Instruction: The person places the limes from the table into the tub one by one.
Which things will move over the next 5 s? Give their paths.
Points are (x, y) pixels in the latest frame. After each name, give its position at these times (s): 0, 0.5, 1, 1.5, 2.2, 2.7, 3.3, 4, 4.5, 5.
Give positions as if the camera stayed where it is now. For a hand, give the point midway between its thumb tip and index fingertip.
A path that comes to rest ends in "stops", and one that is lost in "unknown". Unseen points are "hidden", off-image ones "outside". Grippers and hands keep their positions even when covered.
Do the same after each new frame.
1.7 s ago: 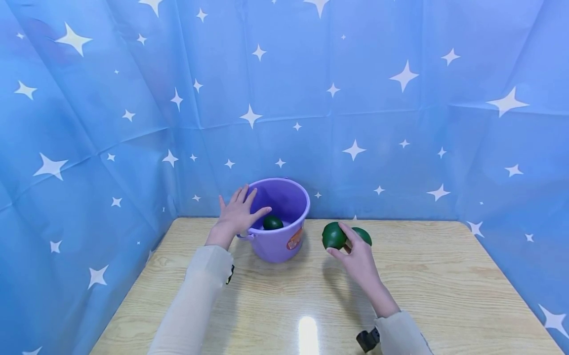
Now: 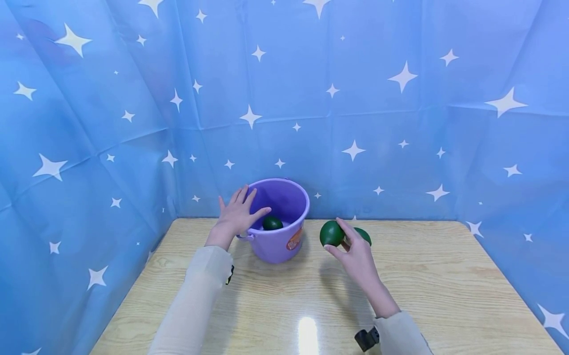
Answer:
dark green lime: (332, 234) (331, 233) (331, 231) (330, 230) (330, 229) (329, 228) (327, 225) (320, 222) (314, 217) (309, 213)

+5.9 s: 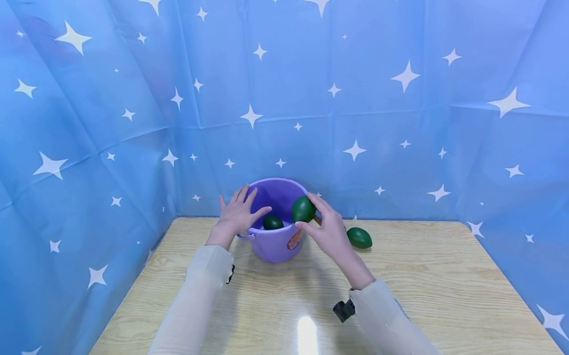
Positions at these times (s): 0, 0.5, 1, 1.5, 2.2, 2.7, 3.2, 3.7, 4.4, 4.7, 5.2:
dark green lime: (303, 210) (298, 209) (295, 209) (287, 221) stops
right hand: (307, 208) (303, 207) (300, 206) (302, 205) (314, 210) (324, 214) (330, 216) (335, 219) (339, 222) (342, 223) (345, 223)

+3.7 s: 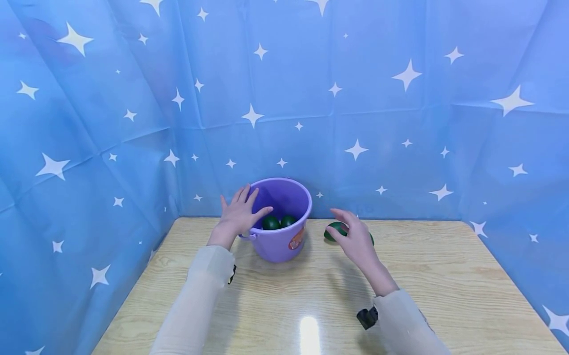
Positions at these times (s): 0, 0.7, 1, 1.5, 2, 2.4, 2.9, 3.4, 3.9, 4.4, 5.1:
dark green lime: (372, 239) (372, 239) (372, 239) (372, 239) (372, 239) (372, 239) (372, 239) (372, 239) (372, 239) (359, 236) (358, 236)
right hand: (336, 219) (341, 222) (344, 222) (347, 223) (350, 223) (355, 224) (360, 224) (363, 225) (363, 228) (365, 231) (365, 233)

